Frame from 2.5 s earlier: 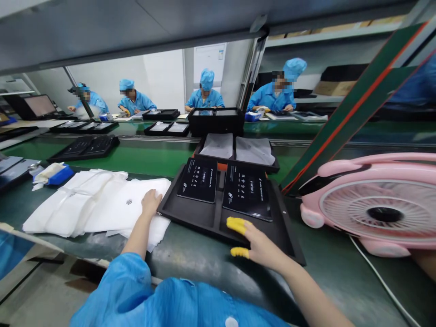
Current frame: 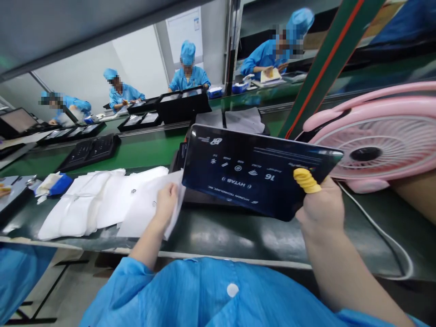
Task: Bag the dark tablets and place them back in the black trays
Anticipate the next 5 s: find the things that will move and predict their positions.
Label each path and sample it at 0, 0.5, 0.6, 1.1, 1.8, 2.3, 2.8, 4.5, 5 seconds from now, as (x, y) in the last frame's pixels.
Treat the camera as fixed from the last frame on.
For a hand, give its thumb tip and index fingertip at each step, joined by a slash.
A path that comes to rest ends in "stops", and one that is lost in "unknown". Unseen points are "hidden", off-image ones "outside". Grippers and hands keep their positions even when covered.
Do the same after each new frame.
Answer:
dark tablet: (252, 173) (223, 207) (213, 214) (221, 202) (206, 204) (213, 198) (217, 196) (249, 176) (249, 176)
dark tablet: (182, 156) (182, 156) (182, 156) (182, 156) (182, 156) (182, 156) (182, 156) (182, 156) (192, 161)
translucent white bag: (151, 207) (160, 223) (159, 215) (178, 186) (202, 206) (215, 198) (219, 196) (248, 175) (248, 175)
left hand: (171, 186)/(172, 193) (166, 193)/(168, 201) (158, 189)/(160, 197) (197, 221)/(192, 233) (201, 201)/(198, 194) (194, 196)/(192, 194) (201, 190)/(197, 187) (166, 185)/(159, 185) (155, 183)/(159, 187)
right hand: (292, 170)/(295, 165) (246, 213)/(247, 210) (239, 220)/(240, 217) (244, 200)/(244, 198) (227, 201)/(227, 201) (272, 172)/(266, 163) (336, 80)/(337, 82) (192, 162)/(191, 160) (186, 136)/(192, 136)

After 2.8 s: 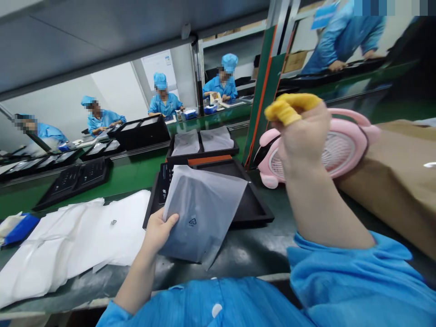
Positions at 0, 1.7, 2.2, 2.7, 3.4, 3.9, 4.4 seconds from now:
dark tablet: (199, 216) (227, 189) stops
dark tablet: (166, 183) (166, 183) (175, 182) (176, 192) (180, 227) (190, 213) (167, 209)
translucent white bag: (200, 216) (226, 189) stops
translucent white bag: (114, 227) (114, 227) (114, 227) (112, 231) (137, 250) (157, 200) (170, 210)
left hand: (180, 213)/(178, 210) (150, 210)/(142, 211) (138, 210)/(142, 213) (120, 205)/(122, 210) (140, 224)/(140, 226) (174, 235)/(172, 247) (192, 214)/(191, 212)
right hand: (259, 120)/(261, 121) (173, 184)/(173, 181) (166, 158)/(172, 157) unknown

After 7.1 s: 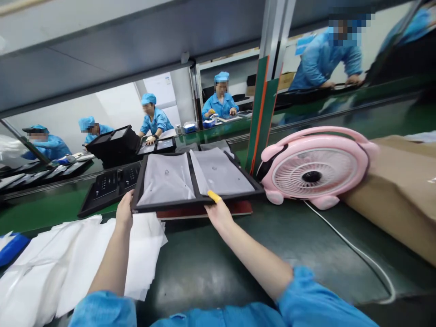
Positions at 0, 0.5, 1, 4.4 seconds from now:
black two-compartment tray: (193, 180) (204, 155) (202, 155) hidden
dark tablet: (220, 174) (220, 148) (217, 149) hidden
dark tablet: (167, 179) (187, 155) (185, 155) hidden
translucent white bag: (220, 173) (220, 148) (218, 149) hidden
translucent white bag: (167, 179) (187, 155) (185, 155) hidden
black two-compartment tray: (114, 186) (114, 186) (114, 186) (206, 216)
dark tablet: (131, 176) (131, 176) (131, 176) (225, 201)
dark tablet: (106, 184) (106, 184) (106, 184) (179, 197)
left hand: (132, 192)/(135, 191) (173, 220)/(175, 219) (173, 219)/(174, 218) (144, 234)/(141, 239)
right hand: (208, 194)/(210, 191) (209, 155)/(207, 155) (208, 155)/(204, 157) (249, 204)/(263, 212)

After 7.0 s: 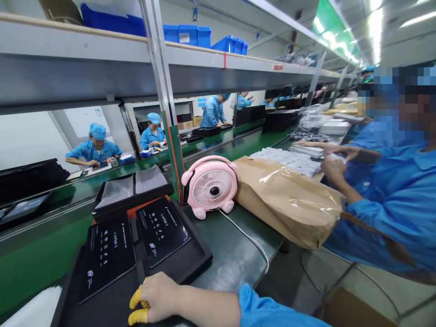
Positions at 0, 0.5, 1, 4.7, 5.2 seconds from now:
dark tablet: (163, 232) (162, 232) (164, 226) (111, 307) (140, 288)
translucent white bag: hidden outside (88, 306) (104, 305) (133, 289)
right hand: outside/(130, 309) (148, 222)/(148, 215) (138, 200)/(145, 198) (145, 282)/(157, 288) (173, 269)/(163, 247)

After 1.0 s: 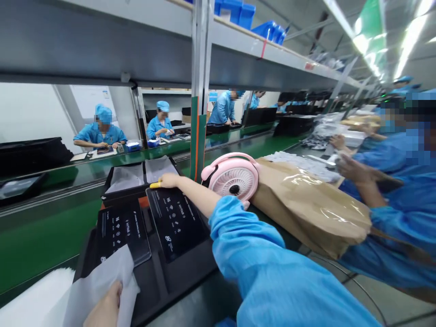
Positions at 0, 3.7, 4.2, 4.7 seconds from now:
dark tablet: (177, 218) (138, 301) (164, 282) (163, 271)
translucent white bag: (99, 291) (126, 296) (149, 279) (159, 267)
left hand: (121, 300)/(122, 290) (192, 310)/(185, 290) (145, 295)/(137, 293) (139, 278)/(135, 272)
right hand: (154, 189)/(159, 188) (181, 280)/(188, 286) (213, 270)/(194, 243) (211, 227)/(203, 210)

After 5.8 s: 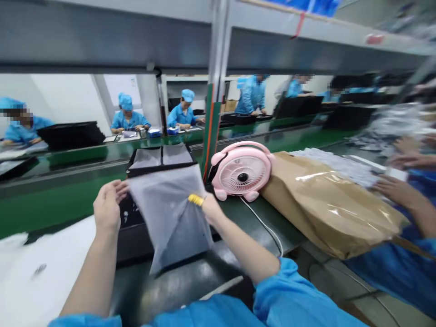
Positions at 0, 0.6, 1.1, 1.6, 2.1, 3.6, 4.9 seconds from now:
dark tablet: (174, 218) (192, 207) (189, 214) stops
dark tablet: (131, 211) (131, 211) (137, 203) (124, 198) (176, 198) (178, 234) (140, 245)
translucent white bag: (172, 216) (197, 207) (192, 209) stops
translucent white bag: (44, 270) (44, 270) (44, 270) (40, 273) (57, 265) (97, 300) (136, 244)
left hand: (113, 186)/(120, 185) (96, 237)/(93, 239) (91, 238)/(93, 242) (80, 240)/(81, 242) (67, 237)/(69, 239) (125, 271)/(128, 273) (178, 225)/(170, 237)
right hand: (188, 195)/(189, 192) (183, 191)/(184, 182) (137, 181)/(141, 178) (120, 191)/(125, 178) (196, 193)/(199, 189) (199, 233)/(200, 223) (165, 243)/(168, 240)

